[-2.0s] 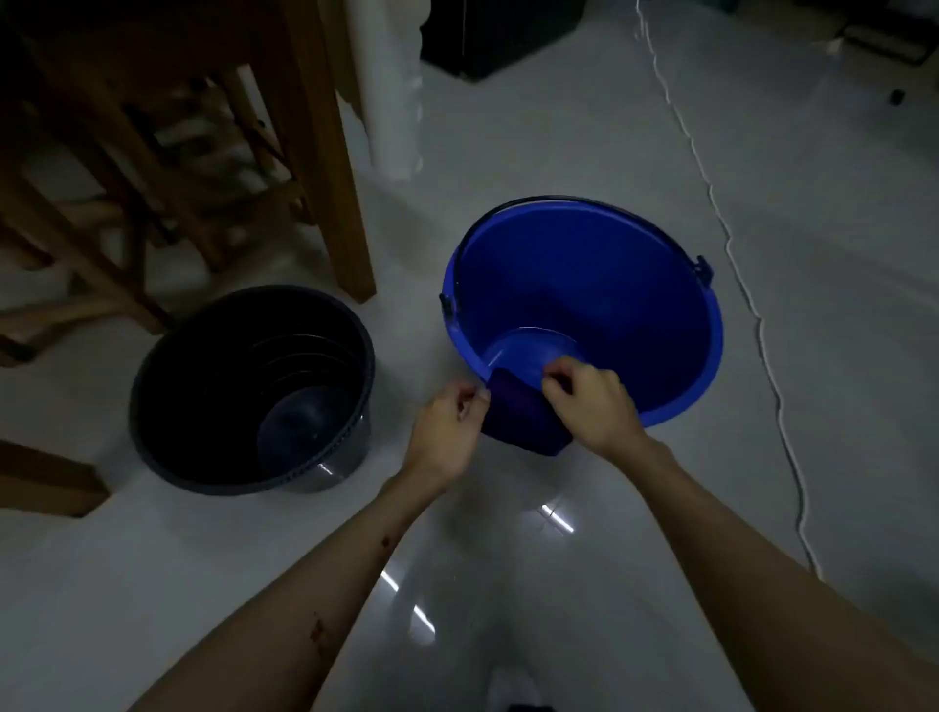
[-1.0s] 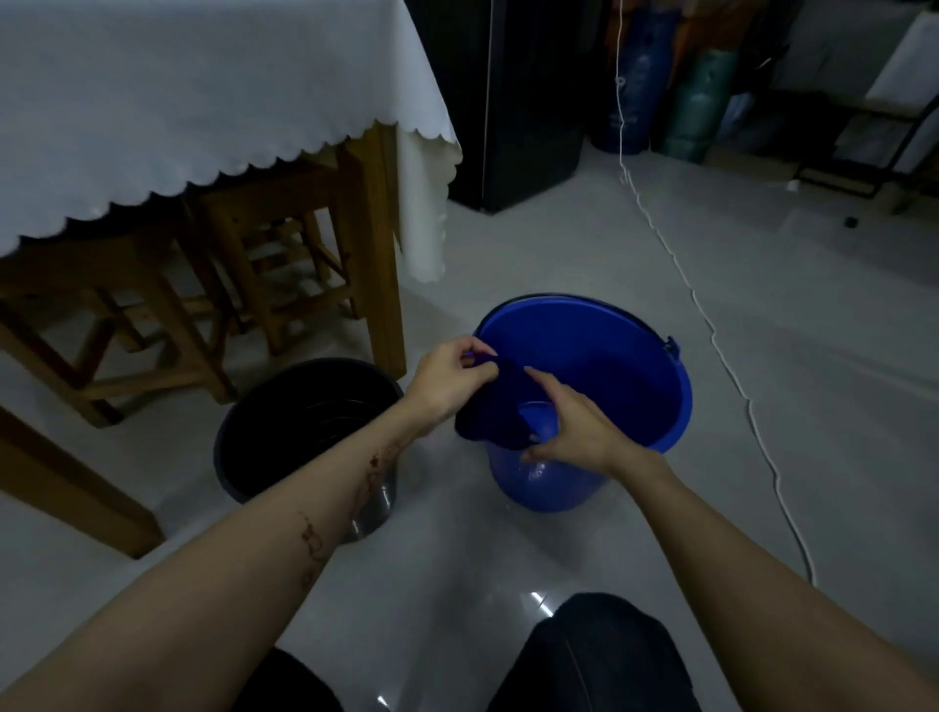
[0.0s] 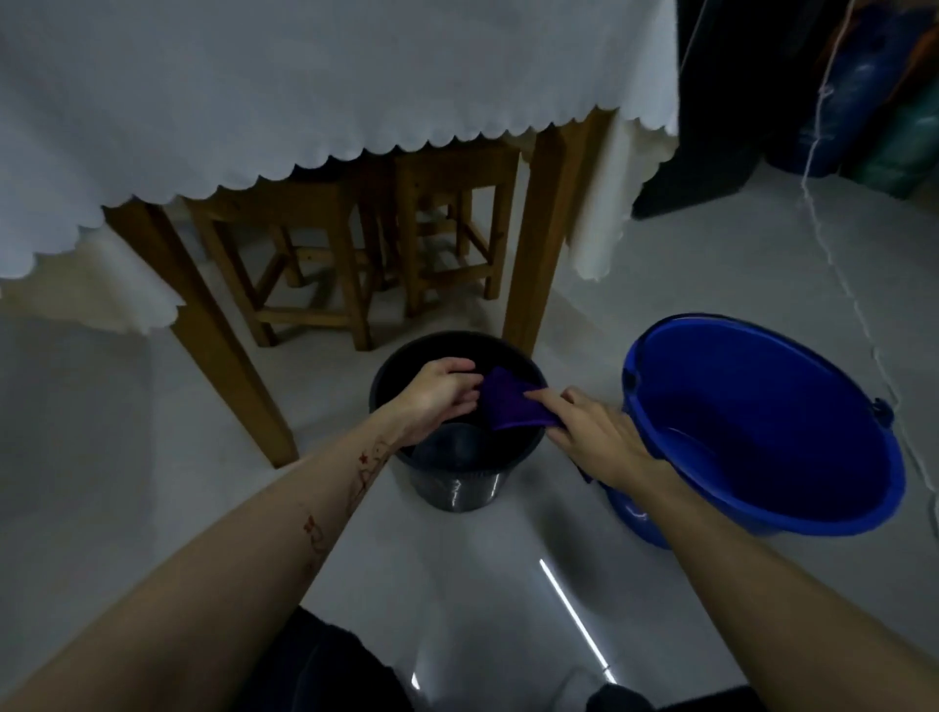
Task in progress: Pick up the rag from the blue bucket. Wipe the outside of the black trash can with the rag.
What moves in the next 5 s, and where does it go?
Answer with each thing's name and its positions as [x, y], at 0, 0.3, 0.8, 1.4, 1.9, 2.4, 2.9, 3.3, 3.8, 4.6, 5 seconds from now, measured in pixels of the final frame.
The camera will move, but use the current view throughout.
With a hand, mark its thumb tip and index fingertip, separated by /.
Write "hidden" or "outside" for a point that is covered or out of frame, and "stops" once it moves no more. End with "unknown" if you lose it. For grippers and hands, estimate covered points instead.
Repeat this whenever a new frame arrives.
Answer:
purple rag: [516, 402] [528, 427] [556, 400] [487, 391] [445, 417] [536, 440] [469, 409] [439, 443] [449, 420] [459, 401] [450, 451]
black trash can: [456, 426] [458, 412] [452, 425] [459, 454] [452, 457] [456, 462] [452, 465] [448, 470] [446, 467] [451, 448] [447, 456]
left hand: [471, 385]/[474, 369] [447, 478]/[453, 459] [458, 438]/[448, 452] [412, 405]/[431, 418] [408, 381]/[441, 402] [423, 401]/[441, 416] [404, 384]/[444, 409] [400, 389]/[432, 410] [399, 387]/[426, 409] [409, 386]/[430, 403] [406, 384]/[433, 403]
right hand: [543, 420]/[529, 383] [549, 433]/[543, 413] [572, 407]/[569, 407] [506, 395]/[496, 364] [441, 444]/[447, 399] [549, 440]/[550, 423] [469, 421]/[476, 394] [435, 475]/[429, 426] [453, 443]/[443, 407] [466, 417]/[468, 387] [458, 478]/[452, 433]

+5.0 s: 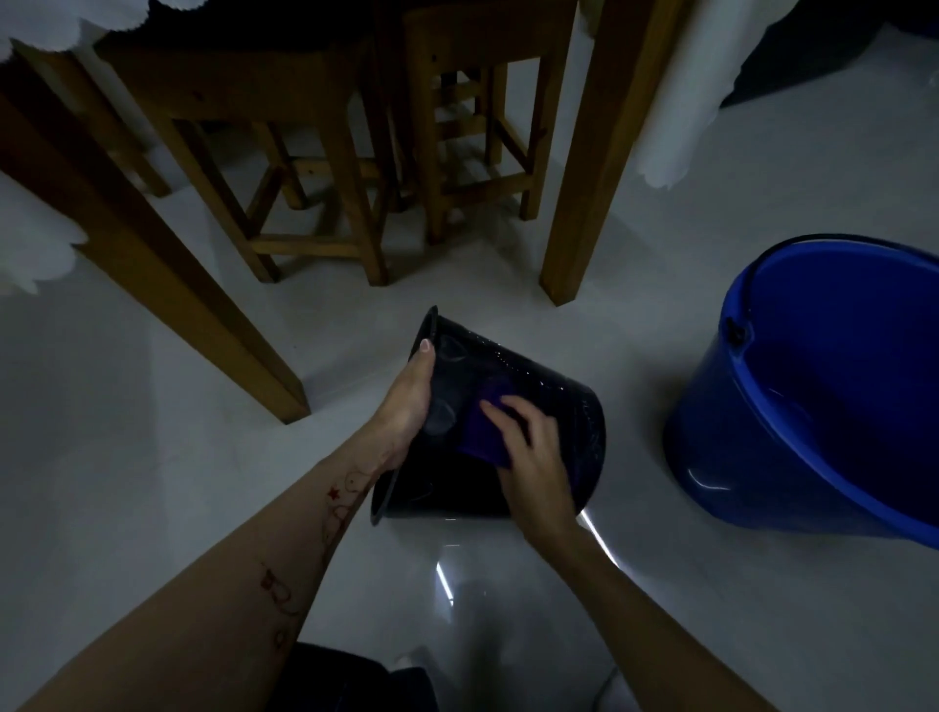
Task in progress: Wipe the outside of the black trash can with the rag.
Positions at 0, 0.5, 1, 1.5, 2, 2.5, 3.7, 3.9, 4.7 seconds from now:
purple rag: [486, 426] [576, 405] [515, 354] [481, 393] [476, 385] [592, 399] [553, 376] [552, 413] [484, 369]
left hand: [426, 341]/[462, 363] [448, 331]/[475, 365] [443, 349]/[467, 359] [440, 332]/[468, 345] [436, 340]/[462, 353] [436, 357]/[463, 380] [430, 346]/[450, 362] [440, 347]/[464, 353] [439, 350]/[461, 359]
right hand: [495, 457]/[488, 404] [581, 434]/[582, 394] [525, 377]/[525, 342] [486, 422]/[482, 377] [480, 418]/[476, 374] [608, 414]/[607, 388] [564, 382]/[565, 362] [557, 443]/[553, 404] [485, 393]/[486, 353]

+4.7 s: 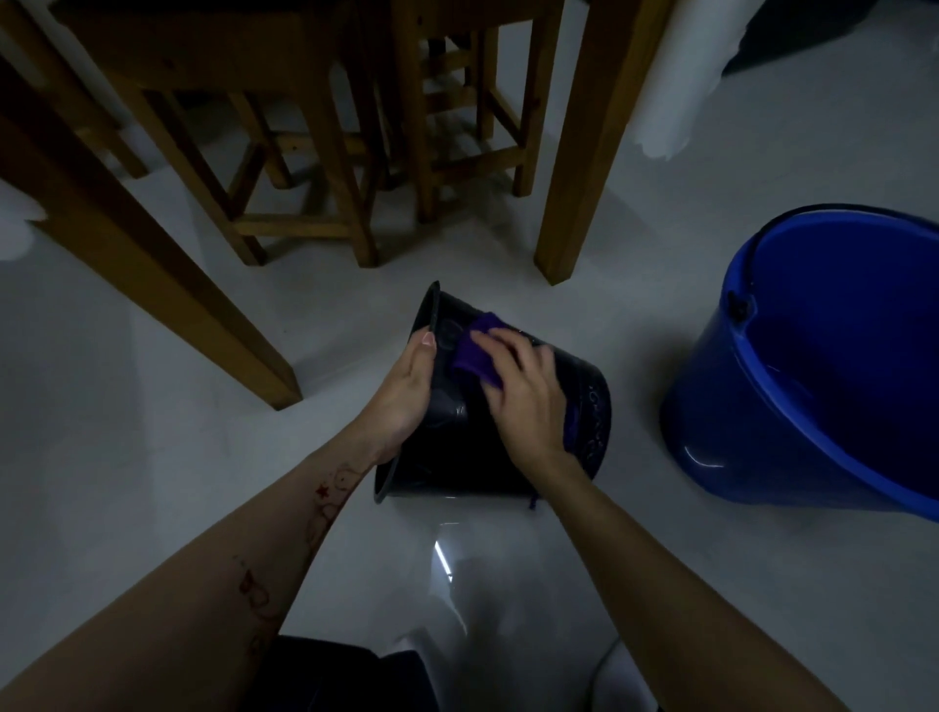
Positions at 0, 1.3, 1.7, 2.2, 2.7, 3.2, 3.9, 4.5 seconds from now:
purple rag: [478, 349] [476, 334] [547, 369] [562, 349] [486, 322] [480, 380] [509, 391] [587, 376]
left hand: [431, 330]/[455, 340] [441, 317]/[465, 326] [433, 314]/[470, 336] [427, 337]/[455, 340] [447, 317]/[461, 330] [427, 303]/[468, 332] [438, 307]/[466, 339] [433, 347]/[455, 367]
right hand: [480, 374]/[480, 333] [486, 358]/[479, 321] [558, 386]/[555, 354] [573, 354]/[571, 336] [496, 342]/[488, 308] [490, 403]/[485, 362] [514, 412]/[514, 376] [596, 379]/[593, 365]

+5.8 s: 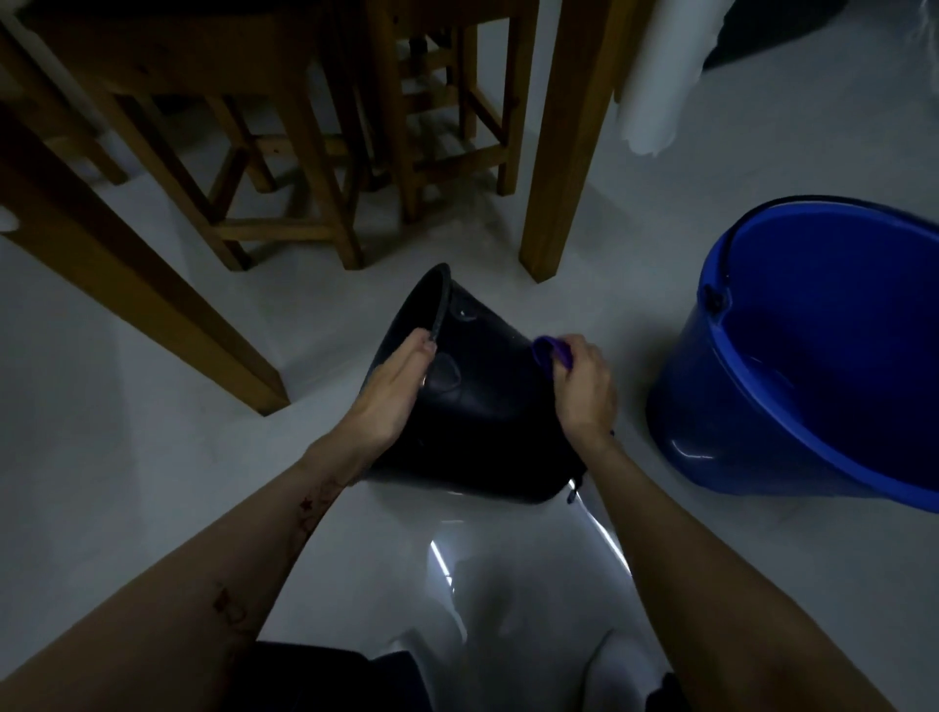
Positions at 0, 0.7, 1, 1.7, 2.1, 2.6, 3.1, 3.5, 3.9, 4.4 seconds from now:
purple rag: [552, 354] [542, 353] [463, 345] [469, 363] [561, 362] [489, 322] [474, 391] [491, 309] [587, 381] [477, 316]
left hand: [437, 333]/[452, 342] [436, 338]/[448, 353] [426, 307]/[451, 326] [413, 299]/[441, 345] [406, 341]/[432, 373] [424, 318]/[438, 352] [427, 308]/[445, 317] [435, 318]/[463, 329] [430, 343]/[452, 355] [419, 314]/[451, 347]
right hand: [561, 357]/[559, 346] [554, 356]/[548, 340] [475, 371]/[467, 331] [478, 385]/[473, 345] [568, 364]/[565, 349] [498, 331]/[497, 304] [484, 413]/[483, 381] [495, 303]/[498, 286] [598, 377]/[601, 367] [482, 335]/[487, 300]

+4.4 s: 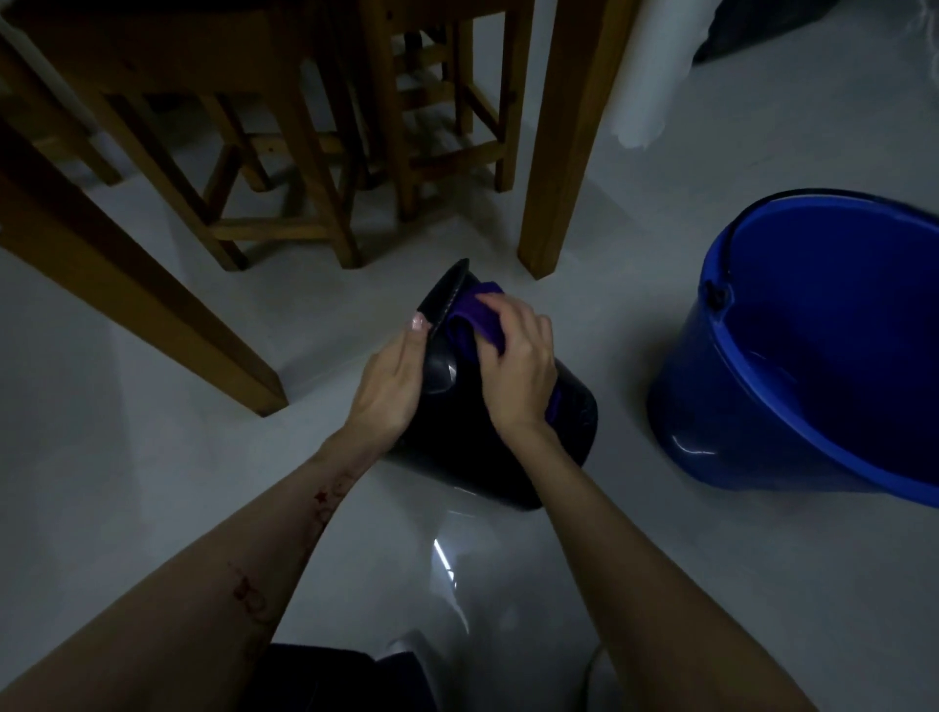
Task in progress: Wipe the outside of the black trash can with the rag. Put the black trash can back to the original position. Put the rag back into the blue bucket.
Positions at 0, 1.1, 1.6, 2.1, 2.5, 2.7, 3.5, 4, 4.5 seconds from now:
purple rag: [475, 316] [529, 329] [600, 447] [605, 442] [592, 431] [588, 438] [586, 442] [658, 433] [789, 417]
black trash can: [484, 396] [476, 405] [489, 414] [476, 393] [459, 318] [467, 313] [471, 308] [462, 309] [462, 309]
left hand: [417, 314]/[450, 347] [406, 321]/[424, 367] [446, 329]/[446, 352] [450, 353]/[446, 337] [433, 353]/[440, 342] [440, 363]/[448, 358] [450, 401]/[467, 354] [621, 388]/[610, 375] [823, 353]/[813, 343]
right hand: [481, 334]/[485, 299] [537, 323]/[534, 312] [604, 406]/[608, 403] [600, 387]/[598, 382] [586, 376]/[585, 370] [580, 384]/[577, 378] [580, 390]/[579, 382] [666, 382]/[655, 356] [856, 419]/[858, 388]

